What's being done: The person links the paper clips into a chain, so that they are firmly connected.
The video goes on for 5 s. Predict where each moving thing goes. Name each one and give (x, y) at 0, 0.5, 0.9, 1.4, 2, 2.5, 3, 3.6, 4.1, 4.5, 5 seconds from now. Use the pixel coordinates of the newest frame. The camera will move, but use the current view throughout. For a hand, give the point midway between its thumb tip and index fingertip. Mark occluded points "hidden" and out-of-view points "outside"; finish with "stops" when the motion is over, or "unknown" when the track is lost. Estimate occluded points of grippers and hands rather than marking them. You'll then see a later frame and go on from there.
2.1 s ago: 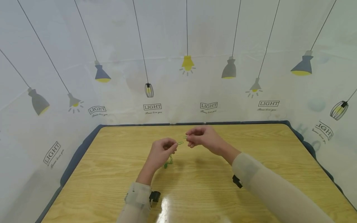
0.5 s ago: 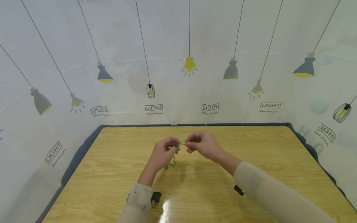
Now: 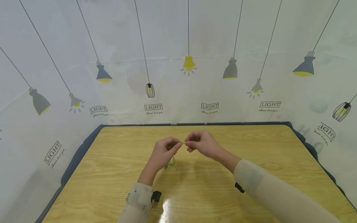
right hand: (186, 141) (186, 138) (189, 133) (192, 130) (190, 138) (190, 140) (192, 143) (196, 141) (192, 134) (192, 139) (190, 141)

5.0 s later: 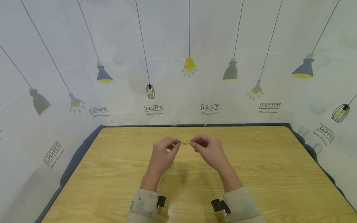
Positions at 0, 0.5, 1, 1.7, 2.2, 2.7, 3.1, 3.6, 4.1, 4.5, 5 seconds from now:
green paper clip chain: (172, 155) (173, 155) (174, 155) (182, 147) (189, 145) (195, 145) (197, 145) (198, 146) stops
left hand: (181, 142) (182, 142) (182, 143) (183, 144) (184, 145) (182, 145) (177, 144) (175, 146) (174, 147) stops
right hand: (190, 142) (189, 141) (188, 143) (193, 144) (198, 143) (208, 143) (216, 143) (221, 144) (224, 144) (226, 144) (228, 143)

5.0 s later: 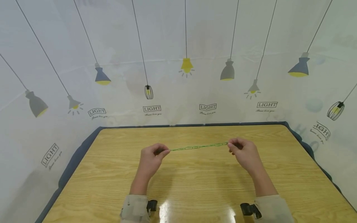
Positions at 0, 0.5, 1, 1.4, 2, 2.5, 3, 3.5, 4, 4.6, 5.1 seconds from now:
green paper clip chain: (199, 147) (198, 145) (198, 145) (198, 145) (197, 154) (196, 158) (194, 159) (194, 157) (194, 154) stops
left hand: (171, 148) (167, 147) (166, 145) (168, 145) (175, 143) (178, 143) (180, 143) (188, 139) (193, 139) (195, 139) (196, 139)
right hand: (226, 142) (229, 141) (230, 140) (230, 139) (223, 138) (219, 138) (212, 138) (205, 138) (201, 137) stops

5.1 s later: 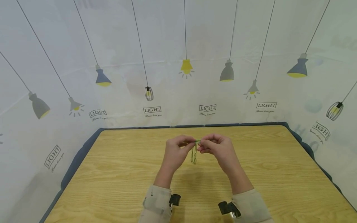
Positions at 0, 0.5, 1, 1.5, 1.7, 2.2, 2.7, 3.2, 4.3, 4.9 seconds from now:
green paper clip chain: (194, 154) (195, 154) (197, 154) (197, 153) (197, 152) (197, 151) (198, 151) (198, 150) (198, 147) (199, 144)
left hand: (196, 140) (197, 140) (197, 139) (197, 138) (197, 138) (196, 138) (195, 138) (193, 137) (191, 134) (193, 139)

